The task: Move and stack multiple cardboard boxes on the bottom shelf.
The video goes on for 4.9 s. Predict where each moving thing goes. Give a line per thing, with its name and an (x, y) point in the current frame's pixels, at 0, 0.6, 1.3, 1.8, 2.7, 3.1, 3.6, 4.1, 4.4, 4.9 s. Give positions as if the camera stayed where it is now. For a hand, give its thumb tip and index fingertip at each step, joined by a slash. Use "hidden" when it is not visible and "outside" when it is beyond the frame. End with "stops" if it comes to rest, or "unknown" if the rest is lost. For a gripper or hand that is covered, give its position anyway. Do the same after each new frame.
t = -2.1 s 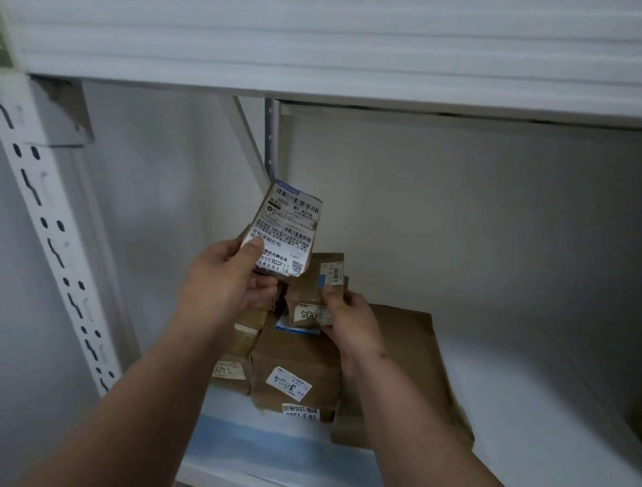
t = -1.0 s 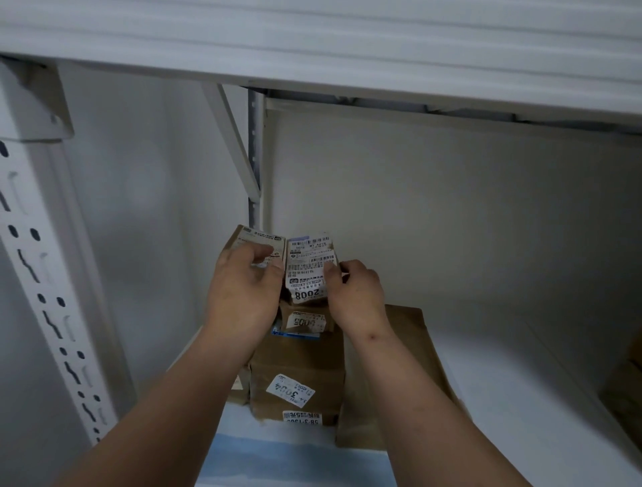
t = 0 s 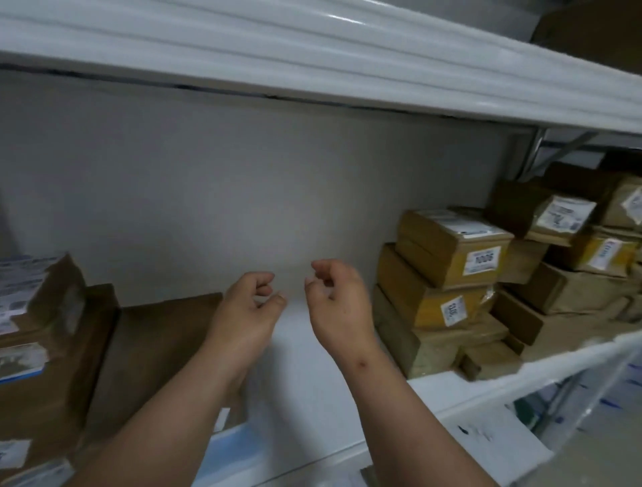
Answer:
yellow-taped box labeled 1006: (453, 247) (423, 243) (439, 227) (407, 228) (205, 306) (154, 333) (155, 353) stops
yellow-taped box labeled 3013: (431, 293) (410, 301) (385, 285) (323, 283) (87, 251) (52, 252) (112, 242) (159, 260) (158, 279) (160, 280)
left hand: (280, 291)/(274, 272) (428, 270)/(401, 275) (396, 273)/(395, 290) (309, 286)/(332, 295) outside outside outside/(1, 236) (78, 252)/(68, 264) (83, 273)/(86, 264) (108, 263)/(83, 243)
right hand: (310, 278)/(309, 262) (441, 260)/(500, 223) (485, 232)/(517, 227) (453, 237)/(452, 243) (159, 334)/(234, 285) (124, 363)/(173, 310) (198, 262)/(189, 268) (180, 251)/(178, 259) (172, 266)/(179, 272) (205, 274)/(219, 274)

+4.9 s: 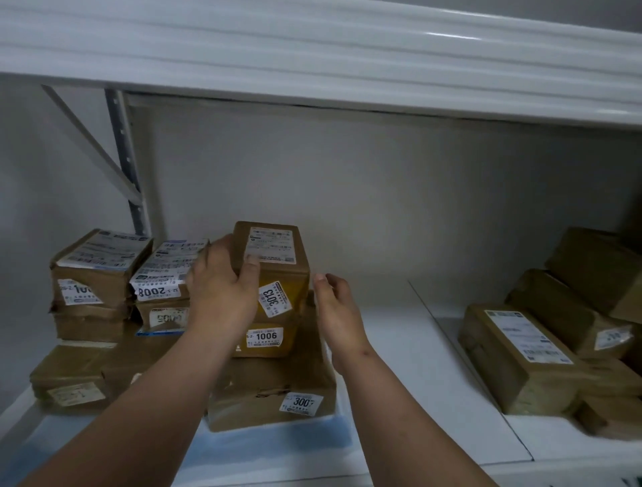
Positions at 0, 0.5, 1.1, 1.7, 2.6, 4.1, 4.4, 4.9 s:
brown taped box with long shipping label: (522, 356) (522, 356) (513, 341) (455, 309) (362, 247) (278, 223) (262, 217) (262, 217)
left hand: (251, 252)/(232, 233) (409, 280)/(396, 263) (486, 348)/(473, 350) (488, 328)/(436, 302) (370, 270)/(353, 260) (238, 214)/(213, 202) (345, 193)/(325, 170) (551, 277)/(530, 264)
right hand: (318, 271)/(324, 272) (457, 310)/(461, 297) (538, 354)/(543, 335) (529, 315)/(483, 320) (447, 254)/(428, 252) (313, 231)/(331, 212) (375, 243)/(383, 229) (631, 268)/outside

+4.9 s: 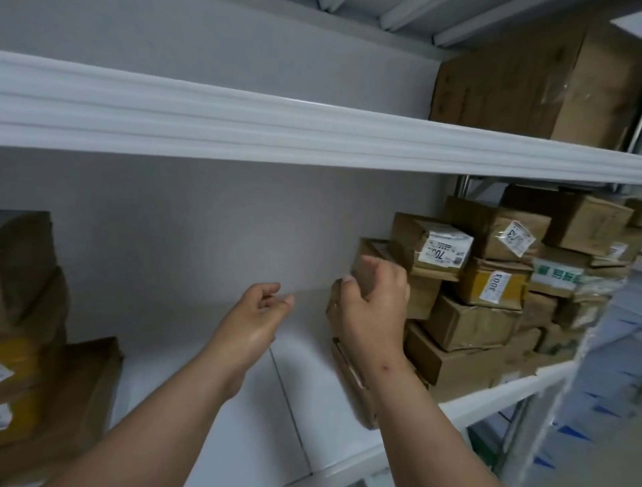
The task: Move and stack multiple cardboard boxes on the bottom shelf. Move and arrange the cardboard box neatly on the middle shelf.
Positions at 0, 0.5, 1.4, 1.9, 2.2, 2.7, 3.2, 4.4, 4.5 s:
small cardboard box labeled 7032: (431, 246) (428, 241) (415, 223) (392, 223) (395, 231) (382, 228) (412, 257) outside outside
plain brown box with white shipping label: (406, 283) (375, 284) (369, 281) (326, 288) (307, 290) (284, 304) (253, 342) (620, 92) (599, 92)
left hand: (287, 294)/(281, 283) (386, 281)/(378, 280) (366, 251)/(369, 262) (320, 261)/(327, 276) (289, 286)/(311, 291) (242, 311)/(288, 315) (152, 393)/(235, 387) outside outside
right hand: (347, 277)/(360, 258) (407, 253)/(455, 227) (447, 217)/(454, 225) (444, 222)/(417, 226) (447, 231)/(425, 237) (437, 230)/(416, 238) (490, 279)/(456, 280) outside outside

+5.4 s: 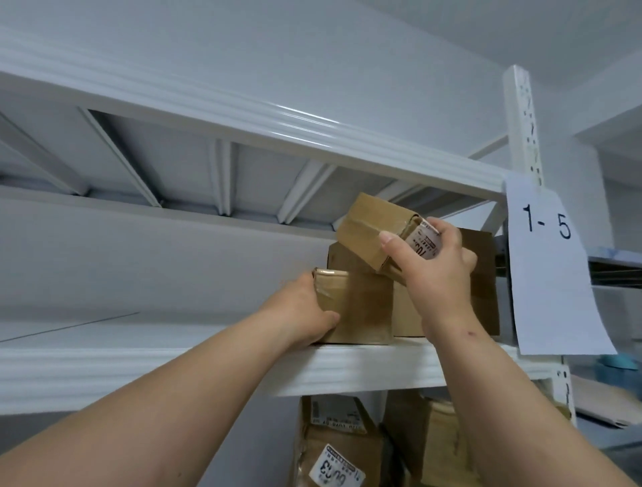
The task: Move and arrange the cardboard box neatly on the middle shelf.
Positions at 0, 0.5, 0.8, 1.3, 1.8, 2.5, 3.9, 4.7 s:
small cardboard box labeled 7032: (387, 237) (354, 237) (354, 246) stops
left hand: (339, 313)/(323, 282) (343, 312)/(338, 280) (331, 314)/(333, 284) (332, 310)/(324, 278) (275, 379)/(261, 335) outside outside outside
right hand: (385, 234)/(429, 212) (359, 235)/(393, 206) (351, 238)/(383, 209) (357, 242)/(374, 214) (357, 392)/(352, 368) outside outside outside

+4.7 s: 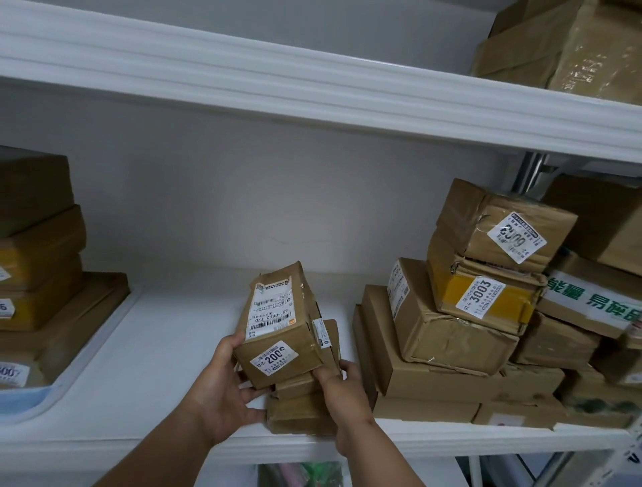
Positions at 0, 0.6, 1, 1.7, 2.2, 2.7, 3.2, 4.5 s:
small cardboard box labeled 2006: (278, 324) (276, 299) (275, 304) outside hidden outside outside outside
pair of flat cardboard boxes: (304, 394) (294, 381) (292, 383) (467, 428) outside (574, 23) (569, 24) (518, 56)
left hand: (248, 333)/(270, 344) (228, 324)/(253, 318) (230, 338)/(247, 318) unknown
right hand: (316, 366)/(332, 363) (308, 372)/(310, 342) (317, 339)/(308, 331) (522, 402)/(480, 381) outside outside (556, 54)/outside (618, 49)/(632, 18)

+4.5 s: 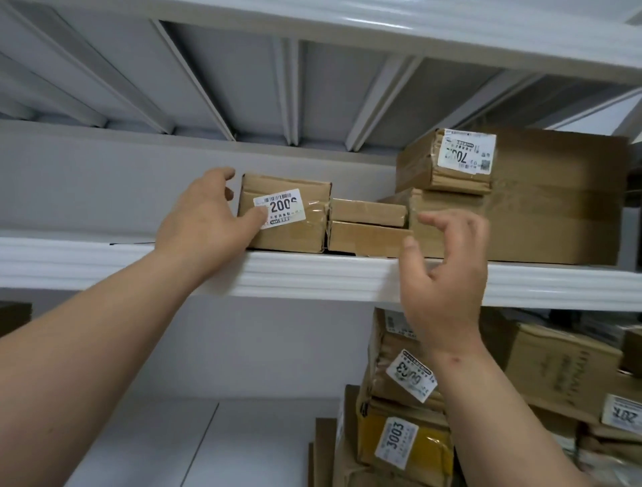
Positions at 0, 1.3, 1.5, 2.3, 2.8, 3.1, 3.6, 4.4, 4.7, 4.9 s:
small cardboard box labeled 6003: (404, 362) (399, 354) (401, 367) (428, 132) (377, 168) stops
yellow-taped box labeled 3003: (403, 440) (403, 440) (403, 440) (403, 440) (403, 440) (403, 440) (403, 440) (401, 418) (395, 411) (391, 412)
worn brown box with clear tape: (356, 462) (356, 462) (356, 462) (356, 462) (356, 462) (356, 462) (356, 462) (356, 462) (356, 462) outside
left hand: (265, 204)/(230, 167) (363, 326)/(361, 322) (378, 328)/(363, 303) (375, 171)/(351, 128) (340, 150)/(341, 141) (353, 167)/(332, 155) (344, 186)/(332, 142) (383, 397)/(358, 365) (340, 401)/(373, 432) (353, 428)/(376, 459)
right hand: (412, 236)/(417, 216) (397, 367)/(435, 321) (414, 376)/(437, 322) (480, 120)/(494, 93) (362, 146)/(396, 114) (382, 158)/(393, 117) (385, 179)/(393, 148) (418, 394)/(428, 362) (419, 401)/(437, 385) (424, 382)/(431, 397)

